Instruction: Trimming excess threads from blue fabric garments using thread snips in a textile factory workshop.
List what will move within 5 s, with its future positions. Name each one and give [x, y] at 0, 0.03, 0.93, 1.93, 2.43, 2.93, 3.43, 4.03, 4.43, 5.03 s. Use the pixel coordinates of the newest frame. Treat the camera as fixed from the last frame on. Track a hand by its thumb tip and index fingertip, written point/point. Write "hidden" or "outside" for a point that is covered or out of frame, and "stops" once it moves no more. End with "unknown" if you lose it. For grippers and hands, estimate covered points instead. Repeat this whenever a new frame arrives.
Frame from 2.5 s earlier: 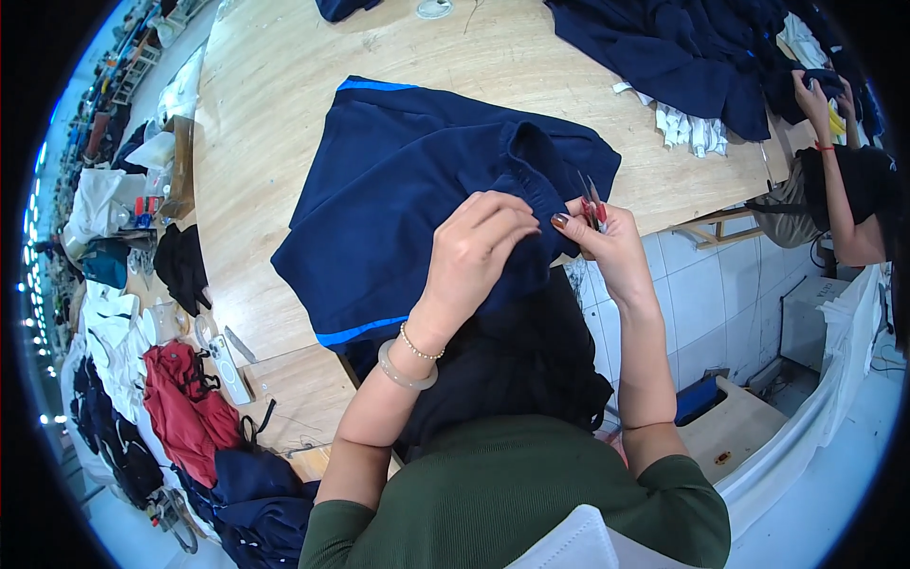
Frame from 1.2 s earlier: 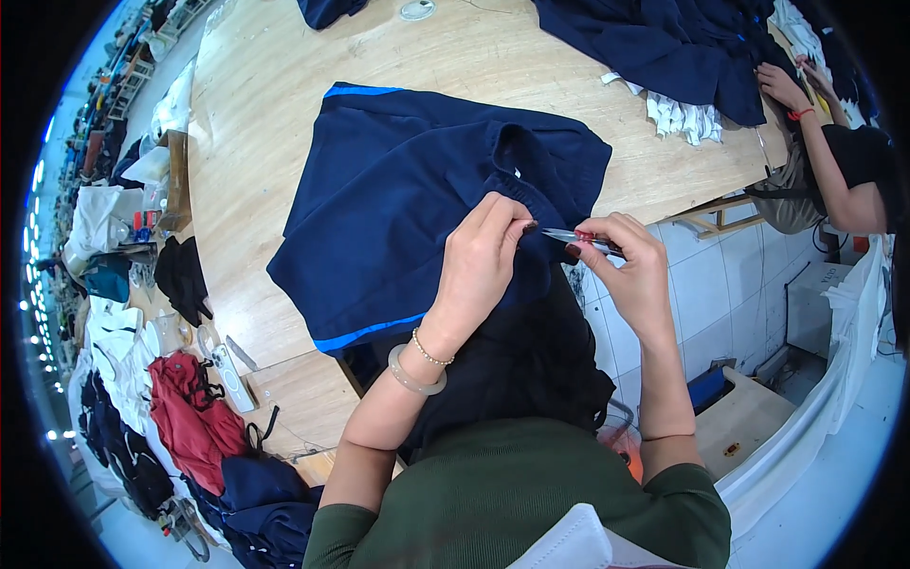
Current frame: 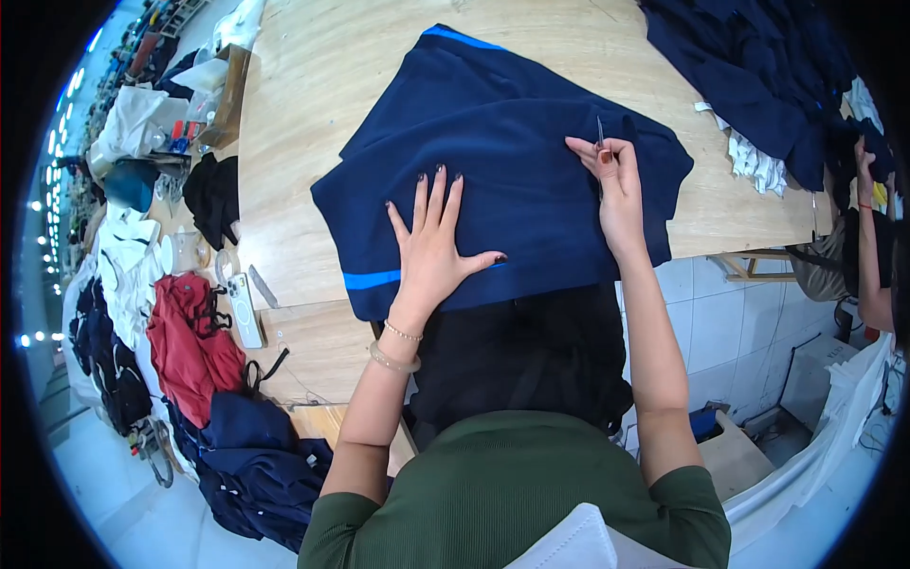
navy shorts with blue stripes: [498, 178] [494, 176] [496, 182] [465, 181] [482, 165] [559, 151] [519, 147] [501, 139] stops
red-handled thread snips: [601, 145] [596, 145] [592, 150] [589, 127] [585, 107] [765, 134] [658, 240] [581, 231] [621, 221] [595, 217]
left hand: [495, 254]/[457, 181] [496, 254]/[456, 177] [404, 190]/[408, 191] [337, 237]/[348, 242] [437, 228]/[438, 214] [417, 159]/[410, 148] [492, 257]/[497, 235] [469, 195]/[497, 191] [485, 213]/[494, 209] [496, 227]/[514, 214]
right hand: [603, 149]/[591, 149] [602, 149]/[590, 149] [595, 152]/[586, 148] [481, 199]/[468, 193] [517, 113]/[520, 117] [724, 123]/[723, 122] [632, 230]/[627, 211] [554, 219]/[554, 207] [586, 230]/[608, 199] [579, 240]/[604, 203]

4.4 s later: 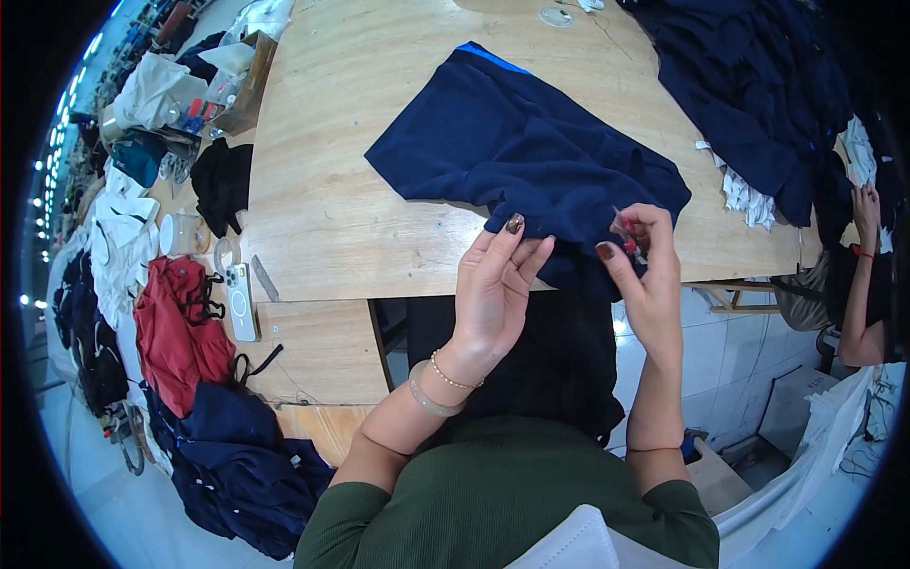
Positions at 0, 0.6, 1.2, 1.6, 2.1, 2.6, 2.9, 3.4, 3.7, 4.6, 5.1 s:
red-handled thread snips: [630, 242] [609, 236] [606, 234] [616, 243] [597, 241] [589, 264] [633, 249] [646, 232] [596, 258] [610, 239] [618, 243]
left hand: [509, 224]/[518, 221] [520, 238]/[538, 227] [522, 242]/[534, 222] [516, 236]/[531, 221] [522, 238]/[535, 223] [526, 228]/[541, 225] [521, 223]/[536, 220] [526, 223]/[540, 214] [535, 223]/[549, 213] stops
right hand: [598, 247]/[619, 222] [593, 255]/[618, 224] [586, 255]/[614, 223] [603, 257]/[623, 233] [591, 253]/[610, 229] [586, 239]/[578, 222] [603, 231]/[601, 212] [605, 223]/[611, 207] [583, 235]/[581, 219] [595, 250]/[624, 232] [601, 229]/[602, 214]

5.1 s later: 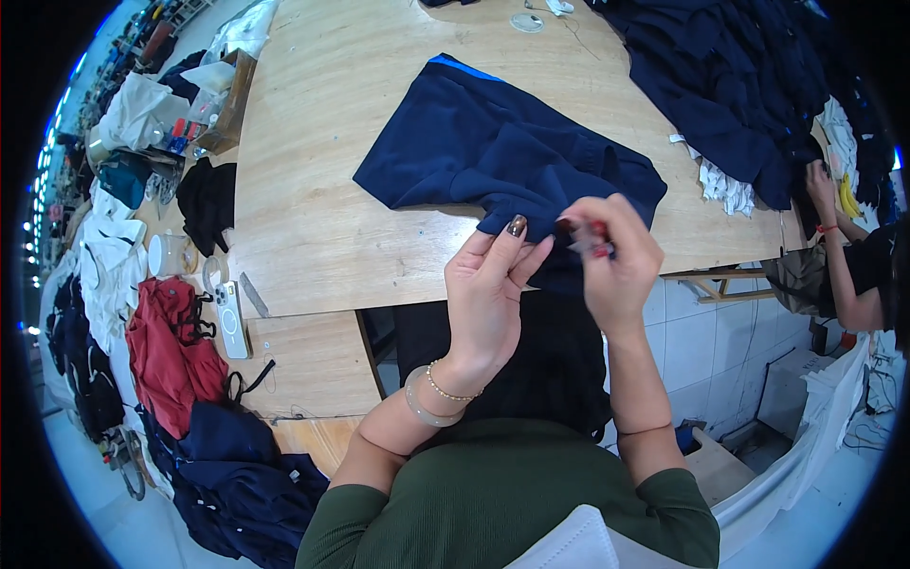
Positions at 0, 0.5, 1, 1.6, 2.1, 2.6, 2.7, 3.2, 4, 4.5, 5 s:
red-handled thread snips: [596, 239] [597, 237] [602, 230] [597, 232] [587, 231] [572, 232] [572, 220] [584, 135] [610, 206] [618, 212] [602, 194]
left hand: [510, 226]/[526, 218] [509, 221]/[523, 210] [510, 221]/[525, 215] [510, 224]/[525, 218] [508, 223]/[523, 217] [491, 252]/[477, 218] [486, 236]/[460, 210] [498, 239]/[512, 224] [500, 212]/[510, 201] [497, 205]/[510, 203] [489, 206]/[502, 202]
right hand: [579, 226]/[578, 211] [576, 244]/[607, 236] [580, 237]/[608, 229] [578, 244]/[606, 232] [571, 238]/[600, 227] [559, 229]/[554, 210] [553, 222]/[547, 206] [555, 137]/[554, 143] [565, 208]/[573, 178] [575, 204]/[581, 189] [585, 206]/[593, 186]

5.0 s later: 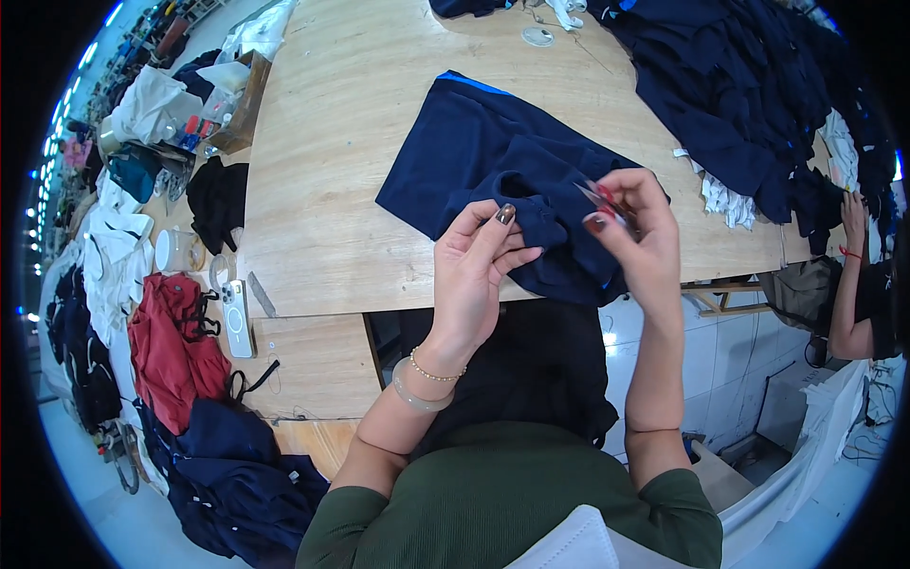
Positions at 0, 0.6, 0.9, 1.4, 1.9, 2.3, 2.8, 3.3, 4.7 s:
navy shorts with blue stripes: [519, 178] [522, 176] [525, 172] [521, 174] [520, 176] [521, 173] [519, 171] [532, 187] [549, 185]
red-handled thread snips: [607, 205] [592, 220] [587, 221] [578, 224] [581, 224] [564, 247] [594, 232] [661, 222] [687, 195]
left hand: [500, 214]/[512, 210] [493, 211]/[507, 209] [496, 210]/[509, 209] [497, 216]/[510, 215] [498, 217]/[509, 218] [481, 212]/[490, 214] [486, 207]/[499, 212] [462, 215]/[468, 209] [430, 198]/[424, 187]
right hand: [591, 215]/[599, 197] [581, 232]/[593, 211] unknown

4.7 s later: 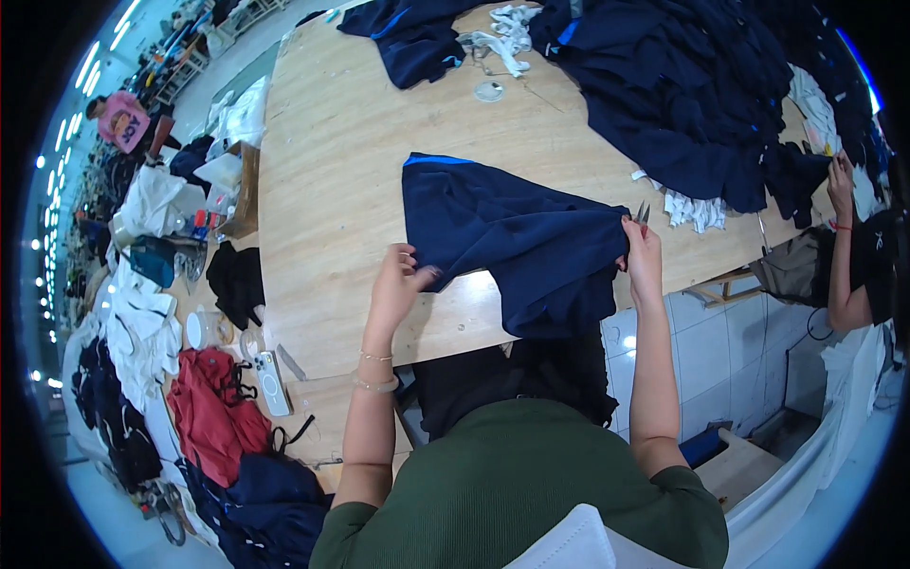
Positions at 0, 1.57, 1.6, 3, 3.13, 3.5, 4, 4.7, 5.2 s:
navy shorts with blue stripes: [515, 239] [460, 247] [482, 216] hidden hidden hidden hidden hidden hidden
red-handled thread snips: [641, 220] [569, 81] [602, 46] [533, 193] stops
left hand: [417, 267]/[410, 258] [297, 219]/[325, 195] [300, 210]/[325, 187] [456, 355]/[462, 349] [458, 366]/[466, 361] [456, 385]/[462, 380] [461, 373]/[464, 371] [505, 351]/[501, 351] [467, 371]/[462, 372]
right hand: [623, 218]/[616, 231] [491, 123]/[496, 115] [523, 70]/[527, 66] [554, 179]/[564, 146] [560, 176]/[571, 145] [558, 173]/[568, 144] [555, 294]/[550, 288] [545, 369]/[549, 359] [549, 370]/[552, 375]

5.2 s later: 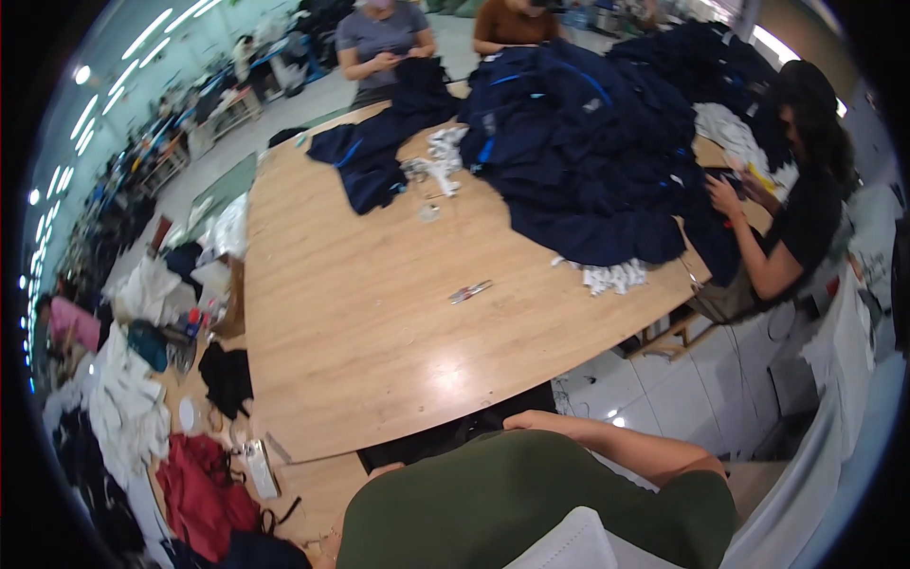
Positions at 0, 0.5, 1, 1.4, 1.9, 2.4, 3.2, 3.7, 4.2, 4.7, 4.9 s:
red-handled thread snips: [471, 292] [471, 292] [468, 303] [483, 295] [505, 271] [522, 261] [438, 329] [452, 334] [466, 320] [428, 351] [426, 355]
navy shorts with blue stripes: [361, 161] [361, 161] [348, 165] [362, 164] [338, 131] [377, 277] [421, 326] [414, 347] [419, 353] [408, 357] [408, 358]
left hand: [432, 448]/[429, 450] [436, 479]/[427, 483] [375, 180]/[371, 175] [339, 118]/[333, 118] [258, 52]/[246, 43] [239, 124]/[287, 84] [397, 347]/[395, 344] [395, 371]/[399, 355] [406, 367]/[409, 356] [405, 378]/[407, 367] [406, 379]/[408, 369]
right hand: [500, 434]/[505, 438] [497, 422]/[507, 420] [476, 309]/[471, 294] [489, 299]/[485, 292] [507, 277]/[505, 272] [497, 251]/[505, 264] [426, 332]/[432, 320] [431, 349]/[435, 345] [460, 338]/[461, 310] [430, 360]/[428, 343] [428, 361]/[426, 346]

